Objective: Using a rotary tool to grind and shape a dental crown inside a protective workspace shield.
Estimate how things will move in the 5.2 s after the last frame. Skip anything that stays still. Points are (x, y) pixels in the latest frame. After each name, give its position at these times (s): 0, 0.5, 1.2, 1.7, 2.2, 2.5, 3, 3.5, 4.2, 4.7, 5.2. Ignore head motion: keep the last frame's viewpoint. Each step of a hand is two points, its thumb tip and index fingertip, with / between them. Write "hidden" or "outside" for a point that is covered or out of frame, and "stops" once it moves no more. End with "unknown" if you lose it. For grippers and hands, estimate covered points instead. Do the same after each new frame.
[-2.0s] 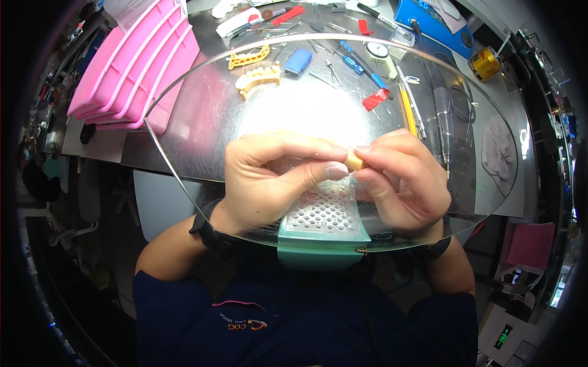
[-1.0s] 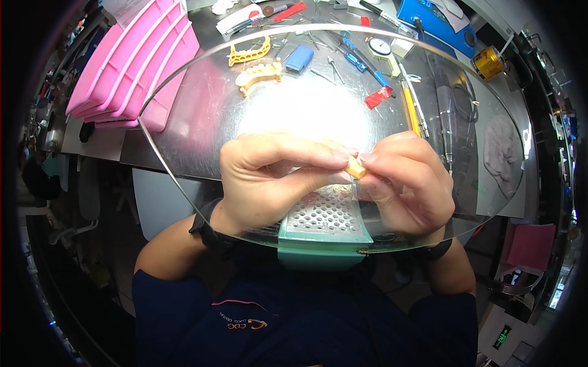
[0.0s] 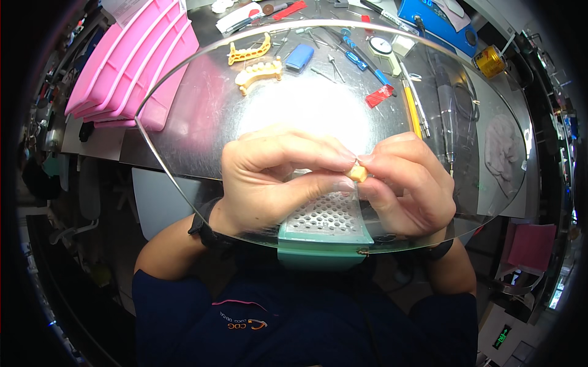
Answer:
small ivory dental crown: (352, 170) (353, 170) (350, 160) (337, 149) stops
small yellow tooth die: (358, 173) (372, 120) stops
gray rotary handpiece: (447, 113) (447, 113) (450, 140) (429, 181) (427, 183) (428, 184) (428, 186) (429, 185) stops
left hand: (340, 186)/(341, 165) (339, 187)/(344, 168) (335, 171)/(334, 153) (332, 166)/(321, 135) (331, 168)/(319, 138) (332, 169)/(320, 139) (329, 166)/(316, 140) (332, 169)/(322, 141) (333, 172)/(323, 145) (333, 171)/(329, 149) (330, 170)/(331, 146)
right hand: (356, 182)/(369, 160) (404, 116)/(412, 105) (449, 117)/(434, 120) (381, 171)/(367, 136) (380, 178)/(367, 144) (379, 178)/(367, 146) (379, 181)/(366, 147) (382, 181)/(369, 149) (384, 182)/(369, 149) (391, 177)/(373, 142) unknown

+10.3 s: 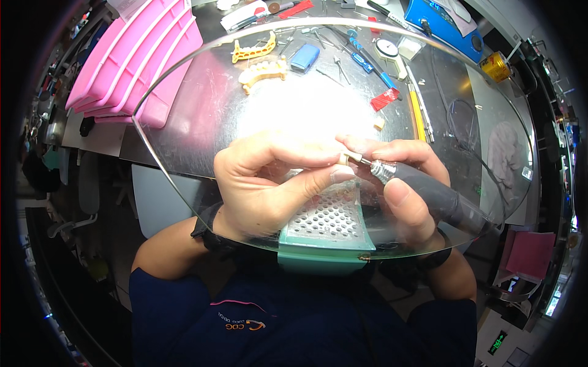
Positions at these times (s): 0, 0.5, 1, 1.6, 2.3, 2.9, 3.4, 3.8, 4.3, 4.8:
small ivory dental crown: (344, 159) (345, 160) (343, 149) (347, 150) (351, 152) (351, 144) (357, 145) (356, 148) (355, 152) (357, 165)
small yellow tooth die: (379, 123) (379, 123) (379, 123) (378, 125) (363, 165) (368, 160) (365, 163) (359, 162) (364, 163) (365, 172)
gray rotary handpiece: (433, 195) (438, 195) (446, 108) stops
left hand: (332, 175)/(329, 159) (331, 175)/(328, 161) (329, 161)/(334, 142) (333, 157)/(342, 135) (340, 162)/(345, 141) (342, 159)/(348, 135) (347, 158)/(354, 135) (348, 165)/(363, 142) (341, 166)/(351, 142) (343, 176)/(351, 155)
right hand: (388, 191)/(375, 153) (403, 182)/(382, 146) (437, 114)/(439, 139) (384, 130)/(386, 120) (369, 157)/(372, 144) (372, 159)/(371, 143) (374, 159)/(375, 143) (376, 162)/(379, 147) (370, 165)/(372, 148) (364, 175)/(373, 158)

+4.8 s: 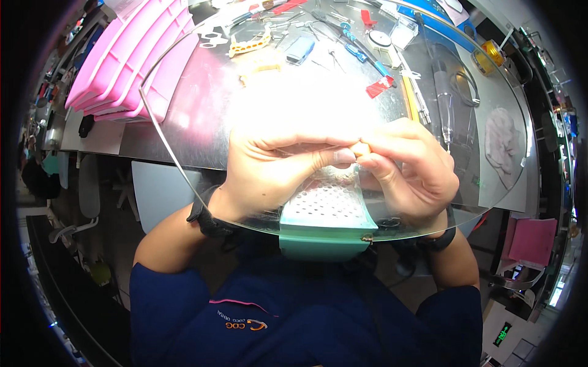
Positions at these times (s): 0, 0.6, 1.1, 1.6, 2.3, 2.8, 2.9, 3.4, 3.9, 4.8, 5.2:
small yellow tooth die: (362, 149) (365, 151) (361, 147) (361, 152) (362, 155) (364, 154) (367, 153) (369, 120) stops
gray rotary handpiece: (444, 94) (444, 94) (444, 94) (444, 94) (444, 94) (444, 94) (444, 94) (444, 94) (479, 103) (434, 169) (434, 170)
left hand: (341, 159)/(348, 138) (344, 167)/(354, 146) (343, 162)/(352, 135) (340, 160)/(349, 138) (342, 163)/(350, 140) (343, 167)/(353, 138) (343, 172)/(353, 140) (340, 163)/(347, 138) (341, 165)/(343, 140) (338, 160)/(335, 129) (340, 157)/(338, 130)
right hand: (362, 157)/(370, 139) (363, 162)/(372, 138) (364, 159)/(374, 136) (363, 164)/(371, 144) (361, 167)/(372, 143) (363, 163)/(374, 140) (363, 163)/(374, 140) (417, 103)/(431, 96) (475, 81)/(467, 97) (394, 159)/(376, 131) (393, 159)/(375, 132)

